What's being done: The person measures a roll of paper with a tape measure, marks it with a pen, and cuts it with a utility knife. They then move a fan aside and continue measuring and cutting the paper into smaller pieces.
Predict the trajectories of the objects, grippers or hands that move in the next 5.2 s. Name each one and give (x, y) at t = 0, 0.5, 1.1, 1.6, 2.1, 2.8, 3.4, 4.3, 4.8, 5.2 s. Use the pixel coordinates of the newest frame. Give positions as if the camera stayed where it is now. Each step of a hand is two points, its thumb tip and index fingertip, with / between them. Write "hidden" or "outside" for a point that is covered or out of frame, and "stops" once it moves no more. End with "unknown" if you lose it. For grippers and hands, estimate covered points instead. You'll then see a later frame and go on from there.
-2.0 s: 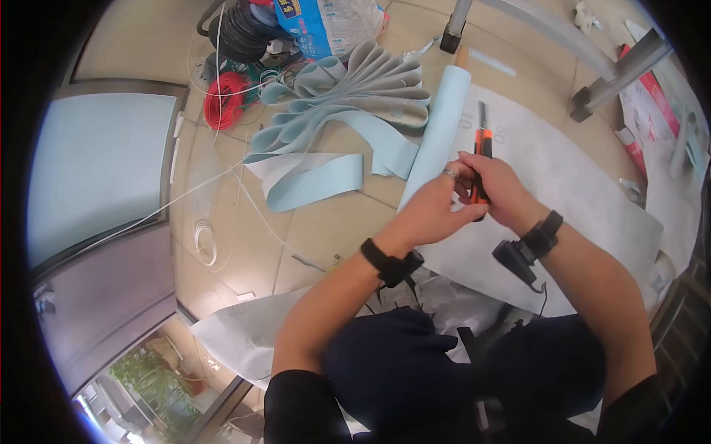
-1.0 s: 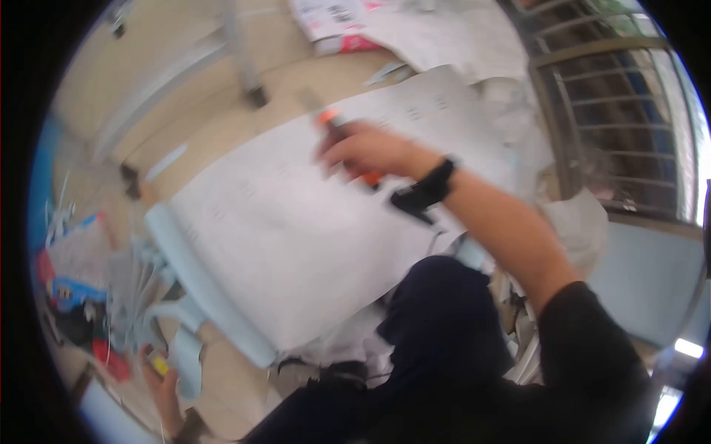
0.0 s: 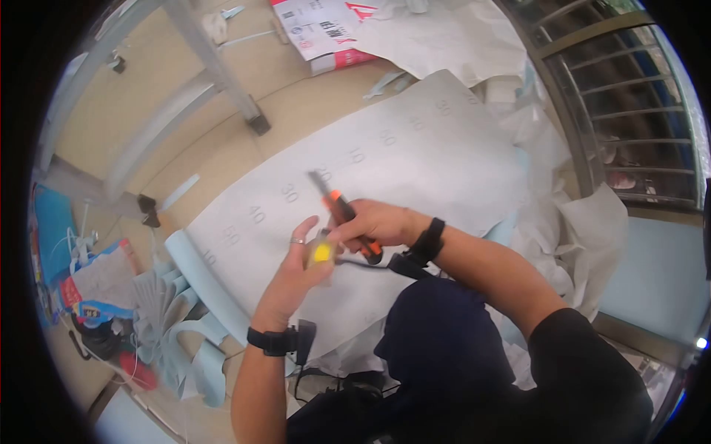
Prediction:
orange and black utility knife: (348, 220) (380, 193) (530, 167) (511, 186) (507, 187) (519, 191) (470, 199) (409, 220) (367, 252) (364, 259)
yellow tape measure: (321, 252) (306, 274) (276, 347) (277, 337) stops
left hand: (329, 254)/(317, 220) (319, 284)/(314, 255) (278, 333)/(278, 339) (278, 323)/(278, 331) (285, 323)/(282, 332) (285, 321)/(282, 327) stops
right hand: (330, 235)/(333, 239) (363, 206)/(363, 202) (527, 150)/(528, 157) (502, 175)/(502, 178) (499, 177)/(497, 181) (513, 175)/(513, 181) (458, 194)/(456, 195) (396, 223)/(397, 220) (368, 267)/(367, 262) (365, 275)/(365, 270)

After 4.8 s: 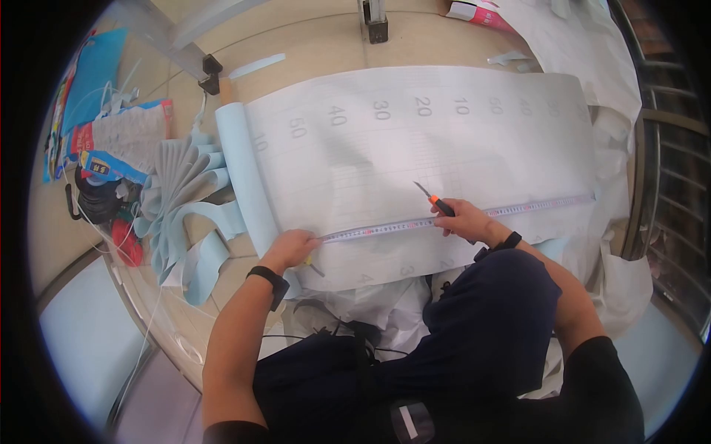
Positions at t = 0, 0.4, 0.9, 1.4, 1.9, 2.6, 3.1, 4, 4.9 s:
orange and black utility knife: (441, 205) (435, 211) (435, 211) (437, 209) (510, 152) (455, 86) (445, 114) (355, 155) (272, 183)
yellow tape measure: (306, 256) (307, 256) (308, 257) (308, 257) (290, 256) (245, 344) (247, 332) (264, 318) hidden
left hand: (319, 241)/(312, 246) (319, 241)/(312, 244) (319, 242)/(313, 245) (319, 241)/(312, 244) (302, 244)/(298, 244) (235, 329)/(242, 336) (234, 320)/(244, 323) (256, 314)/(254, 314) (280, 198)/(262, 179)
right hand: (437, 221)/(435, 216) (431, 227)/(429, 222) (430, 228)/(429, 222) (432, 226)/(431, 221) (498, 148)/(489, 139) (437, 67)/(424, 71) (428, 96)/(425, 106) (339, 143)/(345, 153) (274, 176)/(294, 177)

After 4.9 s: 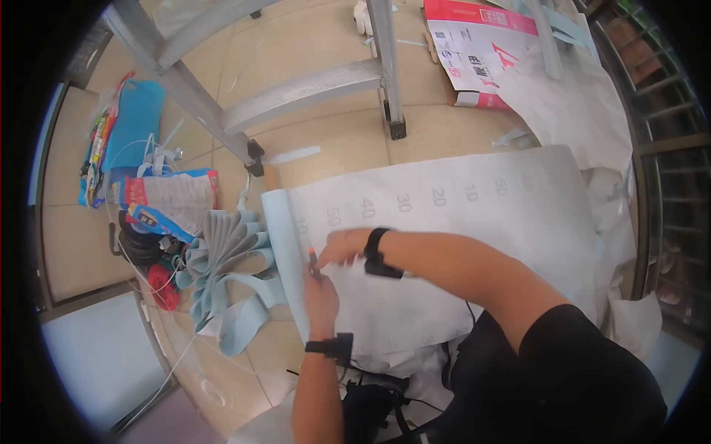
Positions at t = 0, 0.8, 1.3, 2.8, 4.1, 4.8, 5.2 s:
orange and black utility knife: (315, 266) (419, 314) (296, 297) (349, 240) (348, 196) (348, 206) (347, 207)
light blue paper roll with unrolled white-backed sheet: (428, 261) (422, 257) (425, 252) (419, 250) (413, 251) stops
left hand: (321, 277)/(306, 261) (418, 330)/(411, 310) (319, 306)/(292, 307) (351, 248)/(355, 244) (352, 209)/(343, 202) (352, 218)/(344, 210) (351, 220)/(343, 212)
right hand: (320, 264)/(334, 263) (380, 169)/(381, 166) (392, 168)/(391, 164) (375, 161)/(373, 159) (373, 153)/(371, 154) stops

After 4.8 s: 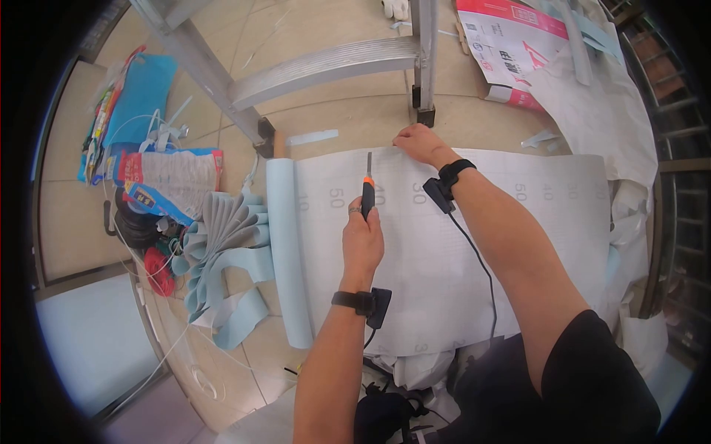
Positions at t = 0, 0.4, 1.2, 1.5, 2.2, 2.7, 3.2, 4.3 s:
orange and black utility knife: (368, 196) (367, 197) (374, 185) stops
left hand: (372, 211)/(363, 200) (371, 213)/(361, 202) (377, 199)/(367, 189) (378, 196)/(369, 186) (377, 195)/(367, 186) (378, 191)/(368, 183) (377, 191)/(368, 183) (375, 197)/(369, 189)

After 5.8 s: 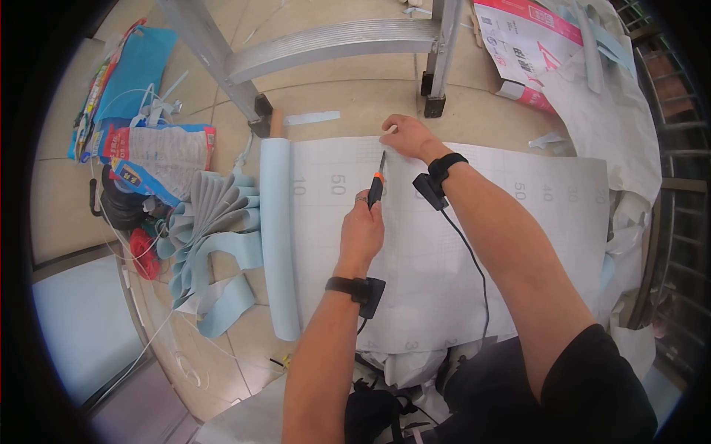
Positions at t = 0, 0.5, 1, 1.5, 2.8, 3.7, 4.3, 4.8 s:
orange and black utility knife: (377, 188) (373, 185) (373, 194) (375, 213) (373, 256) (372, 275) (371, 287) (371, 296)
left hand: (375, 205)/(369, 194) (371, 200)/(365, 190) (370, 209)/(364, 200) (371, 229)/(365, 219) (370, 272)/(364, 259) unknown
right hand: (387, 137)/(386, 134) (387, 143)/(378, 143) (387, 144)/(379, 141) (386, 143)/(377, 142) stops

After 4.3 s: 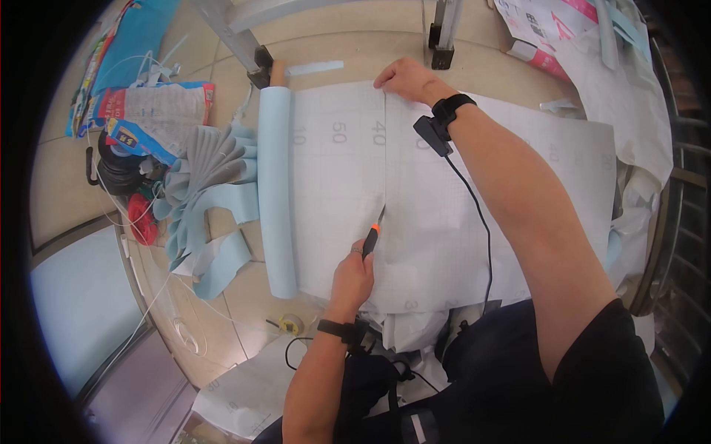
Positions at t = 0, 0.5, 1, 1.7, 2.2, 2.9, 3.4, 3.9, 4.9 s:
orange and black utility knife: (371, 240) (371, 249) (372, 258) (369, 273) (368, 284) (368, 294) (367, 299) (368, 305) hidden
left hand: (369, 257)/(363, 242) (369, 265)/(362, 251) (373, 274)/(365, 261) (370, 288)/(362, 274) (369, 299)/(361, 285) (369, 310)/(361, 296) (369, 315)/(360, 302) (370, 320)/(361, 307) unknown
right hand: (386, 88)/(378, 86) (385, 86)/(377, 87) (384, 85)/(374, 85) (382, 85)/(374, 82) (377, 80)/(373, 80) stops

